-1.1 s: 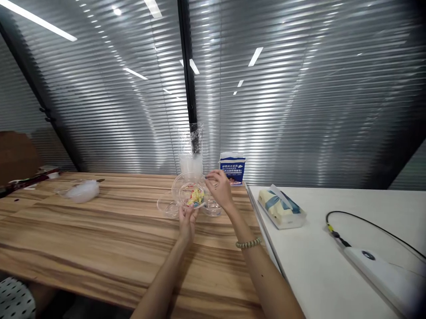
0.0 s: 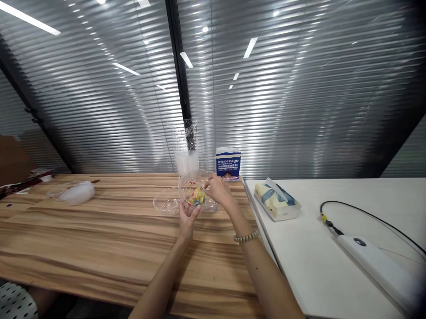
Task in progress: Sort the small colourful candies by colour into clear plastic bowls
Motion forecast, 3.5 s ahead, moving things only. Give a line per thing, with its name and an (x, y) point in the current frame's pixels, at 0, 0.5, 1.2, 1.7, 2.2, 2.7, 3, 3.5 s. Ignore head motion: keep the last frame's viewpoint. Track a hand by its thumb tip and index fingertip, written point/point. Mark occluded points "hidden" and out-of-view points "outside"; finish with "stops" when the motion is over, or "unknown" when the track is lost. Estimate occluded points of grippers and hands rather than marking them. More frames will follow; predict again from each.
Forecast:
clear plastic bowl of mixed candies: (194, 189) (196, 189) (194, 190) (190, 189) (185, 190) (194, 189) stops
small blue candy: hidden hidden hidden (207, 182) (217, 180) hidden hidden hidden
left hand: (198, 206)/(188, 197) (198, 206)/(189, 198) (197, 205)/(187, 198) (193, 203)/(185, 198) (186, 200)/(184, 199) (197, 204)/(190, 197) stops
right hand: (208, 191)/(204, 190) (206, 194)/(205, 193) (207, 192)/(205, 193) (207, 183)/(205, 185) (213, 180)/(210, 179) (207, 187)/(205, 187) (205, 189)/(203, 188) (203, 191)/(202, 190)

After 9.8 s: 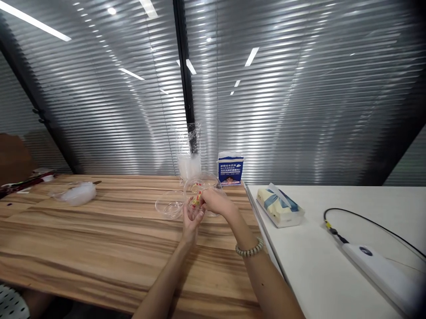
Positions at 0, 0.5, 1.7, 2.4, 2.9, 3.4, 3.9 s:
right hand: (204, 207)/(202, 207) (205, 202)/(204, 205) (204, 197)/(195, 201) (206, 201)/(202, 204) (202, 200)/(200, 200) (205, 196)/(200, 199) (205, 196)/(199, 198)

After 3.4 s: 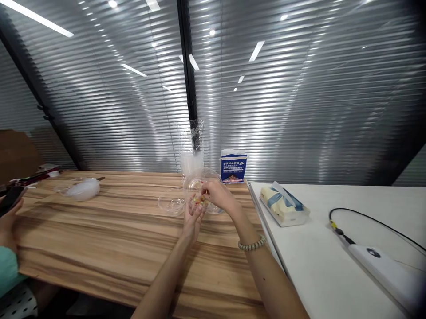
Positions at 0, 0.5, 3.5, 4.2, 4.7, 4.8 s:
clear plastic bowl of mixed candies: (202, 190) (203, 190) (206, 191) (193, 187) (201, 190) (203, 190)
left hand: (200, 206)/(194, 195) (201, 206)/(195, 195) (202, 208)/(196, 195) (192, 202)/(188, 193) (201, 206)/(193, 195) (202, 207)/(194, 196)
right hand: (207, 194)/(202, 196) (207, 193)/(201, 195) (210, 195)/(203, 197) (222, 184)/(219, 183) (209, 193)/(200, 196) (212, 195)/(203, 196)

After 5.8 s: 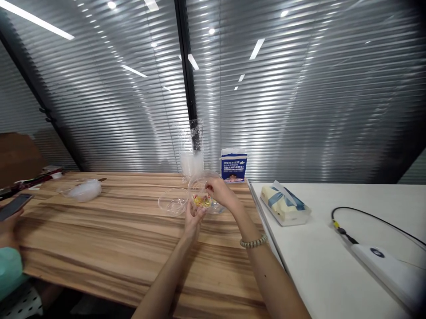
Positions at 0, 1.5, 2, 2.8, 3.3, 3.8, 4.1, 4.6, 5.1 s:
clear plastic bowl of mixed candies: (205, 192) (210, 193) (210, 193) (205, 192) (192, 187) (206, 192) stops
left hand: (205, 208)/(197, 196) (209, 209)/(199, 198) (209, 210)/(199, 198) (202, 206)/(194, 197) (192, 201)/(187, 193) (202, 207)/(196, 195) stops
right hand: (210, 189)/(204, 189) (209, 198)/(206, 192) (209, 198)/(209, 195) (208, 189)/(204, 190) (219, 178)/(218, 179) (216, 171)/(214, 169) (206, 204)/(201, 199) (211, 190)/(202, 186) unknown

